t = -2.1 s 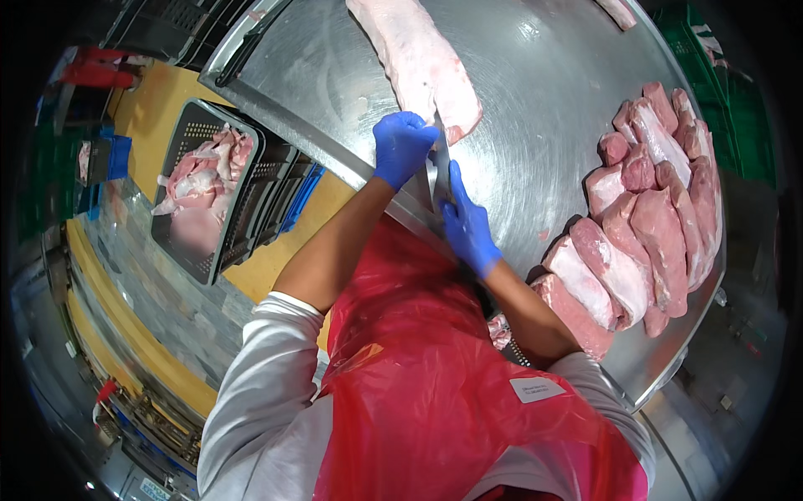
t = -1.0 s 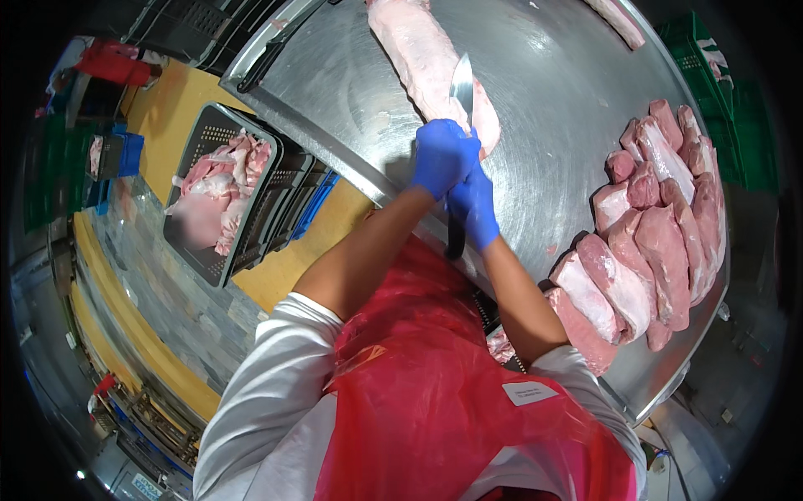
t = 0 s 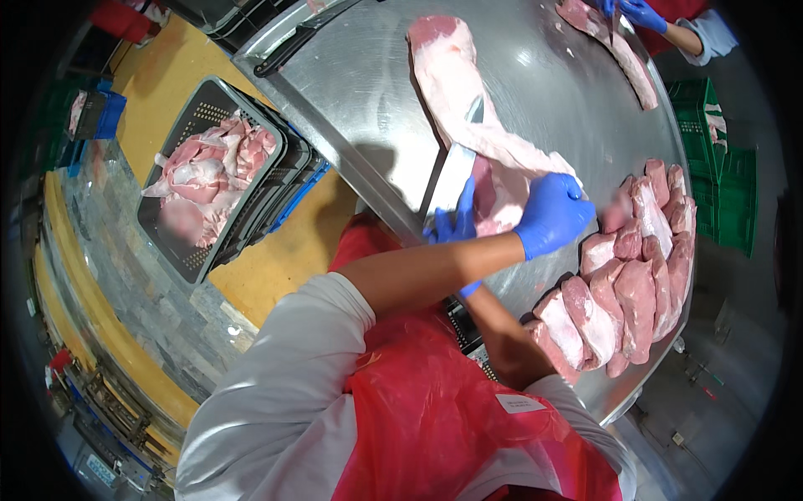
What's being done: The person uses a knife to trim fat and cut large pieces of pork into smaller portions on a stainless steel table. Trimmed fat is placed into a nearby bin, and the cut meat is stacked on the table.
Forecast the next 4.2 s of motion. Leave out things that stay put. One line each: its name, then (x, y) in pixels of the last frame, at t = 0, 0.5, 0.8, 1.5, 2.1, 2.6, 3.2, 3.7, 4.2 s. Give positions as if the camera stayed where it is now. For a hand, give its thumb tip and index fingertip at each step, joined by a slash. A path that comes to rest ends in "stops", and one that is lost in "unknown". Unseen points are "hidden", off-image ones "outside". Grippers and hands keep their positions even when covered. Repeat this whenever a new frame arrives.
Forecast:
large black-handled knife: (449, 182) (436, 130) (418, 142) (388, 197) (505, 244) (482, 240) (486, 203) (475, 217) (528, 213)
long pork loin: (467, 119) (458, 115) (445, 116) (448, 139) (448, 139) (452, 134) (452, 117) (459, 114) (468, 116)
long strip of pork fat: (514, 150) (523, 127) (526, 112) outside (252, 144) hidden hidden hidden hidden
left hand: (580, 204)/(570, 213) (619, 215)/(608, 220) (658, 185)/(643, 190) (298, 26)/outside (249, 154)/(248, 129) (457, 152)/(483, 132) (486, 134)/(509, 120) (488, 129)/(508, 113) (520, 145)/(522, 135)
right hand: (437, 213)/(468, 184) (429, 142)/(454, 119) (406, 163)/(444, 136) (401, 226)/(407, 185) (495, 257)/(521, 243) (465, 248)/(495, 245) (477, 208)/(510, 206) (473, 233)/(504, 214) (515, 229)/(541, 218)

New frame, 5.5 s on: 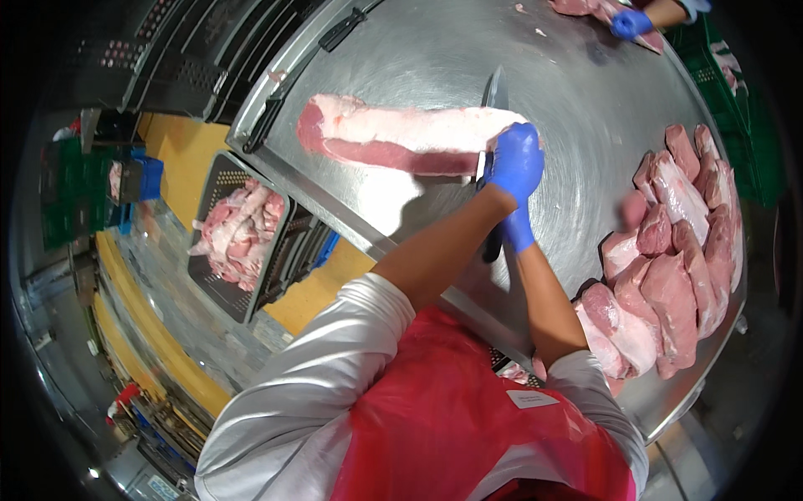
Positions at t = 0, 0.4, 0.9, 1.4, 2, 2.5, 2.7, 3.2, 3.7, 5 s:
large black-handled knife: (486, 163) (485, 165) (452, 185) (421, 168) (378, 180) (337, 162) (391, 171) (535, 207) (528, 167) (511, 174)
long pork loin: (408, 138) (418, 138) (423, 150) (426, 147) (423, 160) (389, 151) (403, 144) (403, 144) (422, 141) (446, 145)
wide strip of pork fat: (504, 125) (498, 131) (487, 138) (473, 126) (455, 114) (337, 80) (177, 130) (220, 220) hidden hidden
left hand: (536, 152)/(532, 148) (548, 147)/(545, 147) (566, 142)/(560, 139) (585, 139)/(579, 132) (611, 94)/(596, 78) outside (125, 82)/(120, 74) (154, 241)/(156, 236) (398, 98)/(403, 93) (510, 115)/(505, 118)
right hand: (493, 185)/(488, 180) (483, 195)/(484, 179) (448, 204)/(457, 175) (415, 181)/(430, 154) (378, 202)/(376, 179) (330, 189)/(336, 159) (311, 225)/(306, 200) (525, 228)/(548, 197) (522, 167)/(551, 160) (504, 178)/(536, 172)

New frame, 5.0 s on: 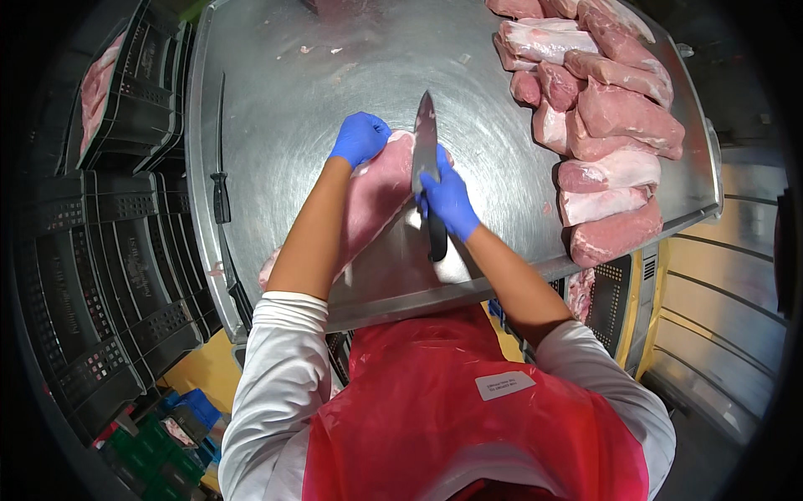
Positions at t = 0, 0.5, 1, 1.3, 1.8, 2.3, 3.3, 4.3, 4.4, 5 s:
large black-handled knife: (425, 169) (454, 189) (403, 160) (393, 171) (386, 190) (365, 227) (304, 276) (422, 252) (362, 273) (316, 297)
long pork loin: (366, 200) (366, 202) (351, 207) (352, 208) (354, 212) (357, 225) (336, 230) (347, 221) stops
thin strip of pork trimming: hidden hidden hidden (376, 144) (363, 165) (349, 193) (323, 231) (264, 450) hidden hidden
left hand: (381, 131)/(381, 136) (402, 132)/(395, 128) (390, 127)/(374, 132) (399, 114)/(393, 122) (402, 121)/(401, 118) (429, 117)/(424, 118) (465, 40)/(443, 55) (212, 461)/(210, 457) (267, 386)/(266, 382) (258, 355)/(254, 347)
right hand: (424, 179)/(439, 148) (455, 206)/(469, 171) (401, 171)/(413, 140) (392, 181)/(395, 151) (377, 197)/(374, 182) (371, 250)/(370, 212) (309, 289)/(302, 255) (437, 273)/(421, 234) (376, 281)/(355, 246) (326, 302)/(302, 274)

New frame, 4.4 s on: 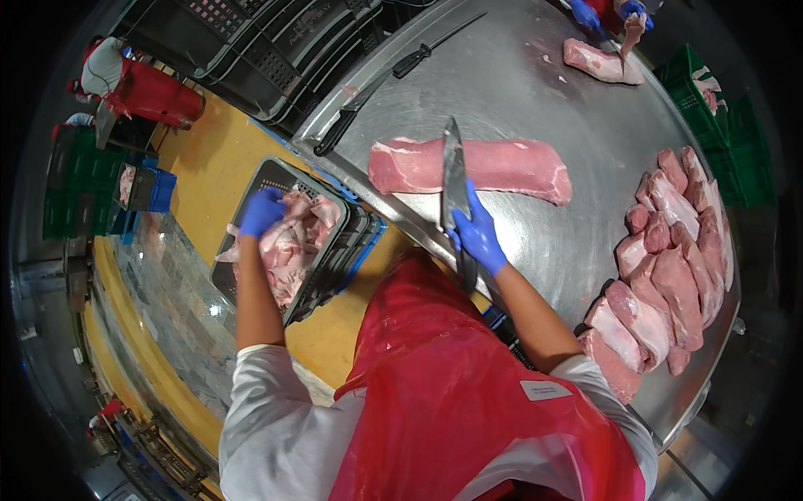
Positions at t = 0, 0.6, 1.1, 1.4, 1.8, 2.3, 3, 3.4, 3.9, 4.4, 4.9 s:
large black-handled knife: (454, 200) (408, 177) (464, 215) (426, 188) (398, 231) (461, 199) (456, 186) (442, 214) (401, 247) (571, 219) (551, 184)
long pork loin: (470, 167) (470, 167) (478, 169) (474, 169) (471, 169) (477, 165) (478, 165) (482, 169) (486, 165) (481, 162) (482, 136)
small piece of pork fat: hidden hidden hidden hidden hidden hidden (429, 159) (425, 169) (361, 118) hidden hidden
left hand: (279, 195)/(281, 191) (312, 163)/(316, 156) (393, 168)/(394, 151) (387, 157)/(382, 158) (373, 155)/(372, 157) (311, 171)/(314, 169) (417, 160)/(405, 161) (418, 159)/(409, 161) (355, 118)/(352, 123) (415, 199)/(428, 167) (432, 120)/(467, 109)
right hand: (458, 214)/(470, 181) (412, 187)/(419, 155) (466, 238)/(475, 200) (428, 201)/(438, 169) (400, 234)/(401, 197) (458, 217)/(474, 185) (456, 199)/(472, 167) (447, 225)/(455, 188) (417, 244)/(414, 206) (567, 232)/(565, 235) (554, 200)/(555, 203)

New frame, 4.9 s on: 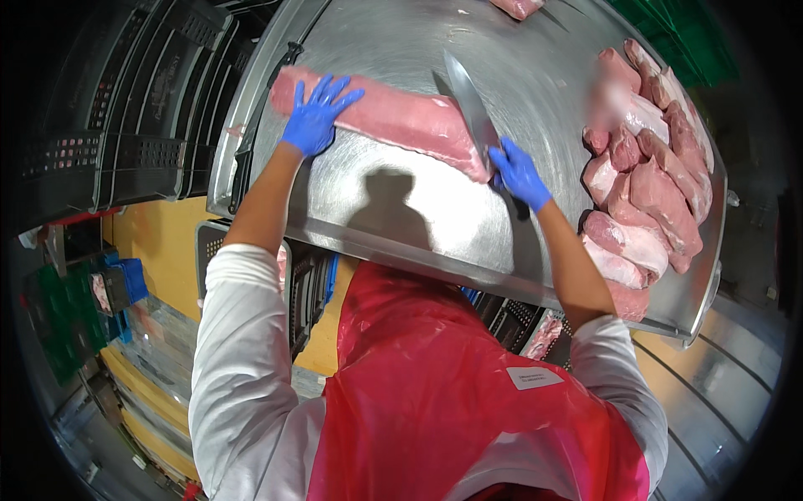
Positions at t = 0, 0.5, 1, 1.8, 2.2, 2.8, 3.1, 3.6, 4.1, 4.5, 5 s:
large black-handled knife: (483, 135) (489, 172) (499, 207) (474, 203) (459, 179) (476, 173) (488, 185) (455, 179) (425, 144) (409, 128) (434, 122)
small pork trimming: hidden hidden hidden (447, 182) (475, 179) (384, 230) hidden hidden hidden hidden hidden
small pork trimming: hidden hidden hidden hidden hidden (405, 180) (405, 180) (416, 183) (430, 187) (445, 192) hidden
left hand: (327, 120)/(359, 92) (456, 179)/(446, 177) (446, 186)/(439, 189) (450, 188)/(445, 191) (477, 184)/(472, 186) (378, 237)/(385, 222) (243, 278)/(241, 272) (423, 169)/(417, 169) (433, 169)/(428, 176) (439, 202)/(442, 187) (254, 235)/(250, 233)
right hand: (492, 152)/(495, 153) (500, 198)/(508, 198) (511, 224)/(518, 219) (485, 224)/(493, 220) (476, 223)/(480, 214) (481, 197)/(484, 191) (497, 208)/(500, 207) (466, 201)/(473, 197) (434, 181)/(439, 173) (424, 170)/(425, 154) (431, 146)/(436, 150)

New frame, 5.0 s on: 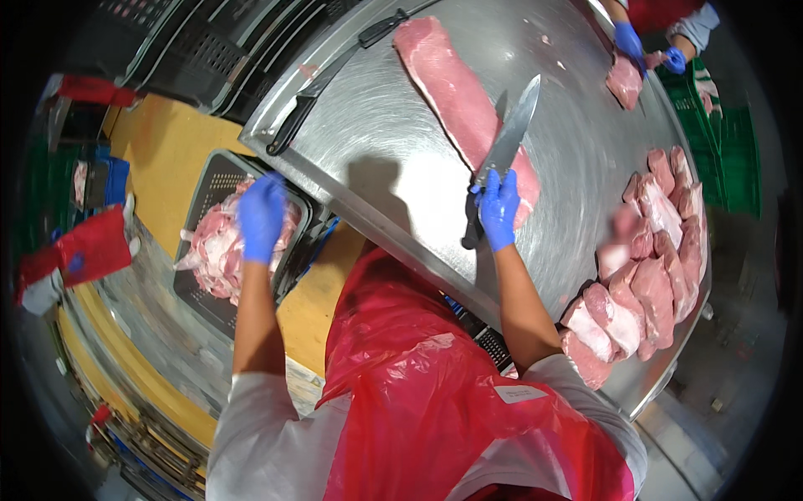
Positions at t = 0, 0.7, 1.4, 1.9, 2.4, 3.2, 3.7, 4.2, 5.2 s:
large black-handled knife: (502, 153) (469, 135) (478, 138) (480, 156) (545, 233) (503, 196) (521, 215) (580, 299) (539, 357)
long pork loin: (468, 113) (468, 113) (481, 127) (480, 135) (483, 153) (480, 149) (477, 161) (553, 235) (483, 163)
fatty pork edge strip: hidden hidden hidden (443, 131) (455, 163) (452, 166) (449, 181) (506, 221) hidden
left hand: (279, 188)/(274, 184) (399, 141)/(400, 138) (448, 128)/(440, 136) (449, 136)/(440, 141) (438, 152)/(430, 158) (434, 157)/(428, 168) (439, 182)/(434, 184) (493, 232)/(492, 251) (435, 146)/(485, 110)
right hand: (491, 174)/(491, 178) (493, 161)/(497, 161) (497, 167)/(502, 164) (504, 179)/(505, 171) (562, 258)/(567, 250) (527, 222)/(527, 215) (535, 243)/(539, 234) (592, 316)/(590, 310) (517, 373)/(518, 372)

